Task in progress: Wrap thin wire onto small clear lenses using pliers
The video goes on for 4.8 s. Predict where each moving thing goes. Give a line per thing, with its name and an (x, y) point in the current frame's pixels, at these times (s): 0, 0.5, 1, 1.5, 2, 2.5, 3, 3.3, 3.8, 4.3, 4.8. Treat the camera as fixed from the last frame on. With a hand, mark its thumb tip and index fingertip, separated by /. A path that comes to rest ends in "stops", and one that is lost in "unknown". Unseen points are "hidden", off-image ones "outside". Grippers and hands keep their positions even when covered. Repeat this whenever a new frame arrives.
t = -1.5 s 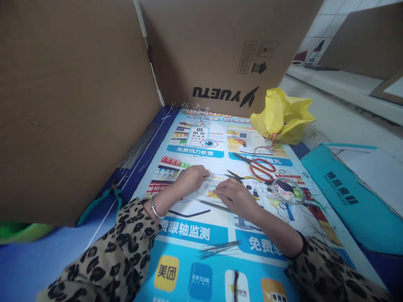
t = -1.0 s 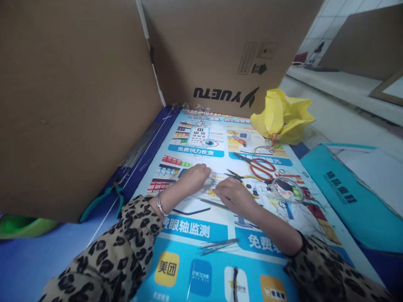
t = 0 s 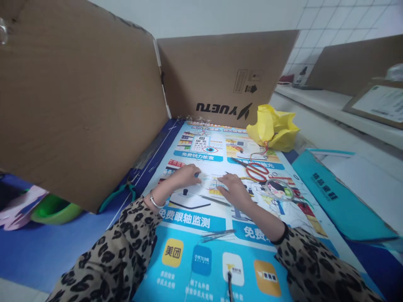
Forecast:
small clear wire-rimmed lens: (208, 180) (210, 183) (212, 179) (211, 178) (212, 178) (215, 178) (220, 182) (219, 185) (218, 179) stops
thin wire strand: hidden hidden hidden hidden (209, 200) (214, 201) (220, 186) (219, 183) (219, 178) (219, 172) (220, 172)
left hand: (200, 181)/(199, 177) (203, 186)/(204, 182) (206, 179)/(201, 177) (203, 176)/(204, 176) (203, 175)/(204, 174) (210, 172)/(212, 173) (214, 188)/(217, 186) (214, 187)/(214, 189) (212, 179)/(213, 182) (214, 173)/(218, 173) (220, 173)/(217, 174)
right hand: (219, 186)/(217, 180) (218, 186)/(216, 183) (220, 187)/(218, 188) (220, 205)/(221, 206) (223, 204)/(221, 206) (228, 195)/(226, 197) (228, 190)/(226, 191) (225, 190)/(223, 191) (224, 181)/(221, 180) (222, 176)/(221, 174) (222, 172)/(222, 173)

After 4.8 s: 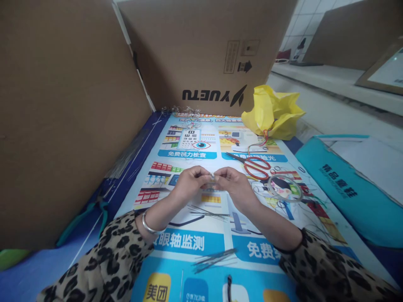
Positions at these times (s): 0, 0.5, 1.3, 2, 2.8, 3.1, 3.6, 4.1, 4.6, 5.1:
needle-nose pliers: (238, 181) (238, 181) (233, 176) (231, 177) (229, 177) (224, 181) (222, 183) (222, 183) (224, 183) (227, 178)
small clear wire-rimmed lens: (212, 182) (213, 183) (204, 172) (201, 175) (202, 177) (204, 179) (205, 181) (205, 181) (207, 182) (208, 179)
thin wire strand: (213, 176) (213, 177) (201, 167) (196, 169) (197, 170) (202, 175) (204, 177) hidden hidden hidden
left hand: (212, 177)/(210, 178) (212, 176)/(212, 180) (195, 160)/(197, 164) (198, 163)/(197, 168) (198, 164)/(196, 168) (200, 166)/(199, 170) (204, 169)/(203, 174) (205, 170)/(203, 175) (205, 170)/(205, 174) (205, 169)/(206, 176)
right hand: (215, 176)/(216, 176) (217, 177)/(215, 176) (239, 181)/(238, 178) unknown

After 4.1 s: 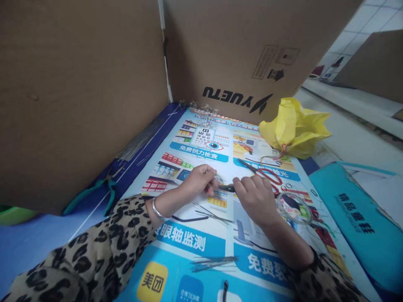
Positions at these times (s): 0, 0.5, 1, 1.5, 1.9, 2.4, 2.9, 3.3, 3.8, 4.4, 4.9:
needle-nose pliers: (232, 188) (233, 189) (237, 184) (241, 185) (227, 195) (226, 197) (227, 196) (229, 200) (233, 188) (232, 188) (247, 179)
small clear wire-rimmed lens: (217, 183) (218, 184) (220, 182) (220, 185) (218, 188) (220, 189) (220, 187) (223, 197) (218, 186) (218, 187) (223, 176)
left hand: (218, 171)/(215, 176) (219, 172)/(218, 176) (219, 171)/(219, 178) (219, 173)/(219, 182) (223, 178)/(221, 191) (223, 180)/(223, 193) (223, 178)/(221, 188) (219, 195)/(219, 193) (217, 180)/(212, 180) (217, 182)/(214, 182) (220, 176)/(219, 176)
right hand: (239, 187)/(235, 181) (240, 190)/(238, 191) (242, 187)/(241, 187) (242, 186)/(239, 183) (236, 191)/(232, 184) (233, 191)/(230, 185) (235, 192)/(231, 187) (235, 201)/(233, 202) (237, 191)/(237, 192) (240, 192)/(236, 191) (254, 183)/(249, 182)

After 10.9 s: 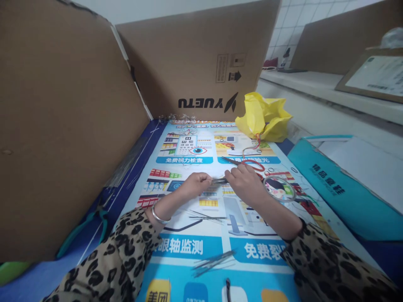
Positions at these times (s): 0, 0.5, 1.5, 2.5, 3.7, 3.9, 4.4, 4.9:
needle-nose pliers: (224, 180) (224, 181) (226, 179) (225, 181) (228, 180) (229, 180) (229, 178) (231, 175)
right hand: (232, 177)/(229, 176) (233, 177)/(229, 176) (231, 180)/(226, 178) (231, 179)/(226, 178) (219, 182)/(222, 182) (221, 182)/(222, 180) (223, 180)/(219, 174) (222, 177)/(222, 181)

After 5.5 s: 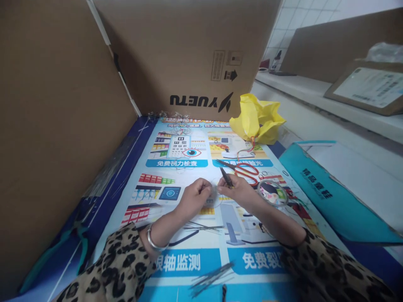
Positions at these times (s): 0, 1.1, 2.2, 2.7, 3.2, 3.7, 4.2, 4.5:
needle-nose pliers: (228, 180) (226, 183) (227, 181) (222, 190) (221, 191) stops

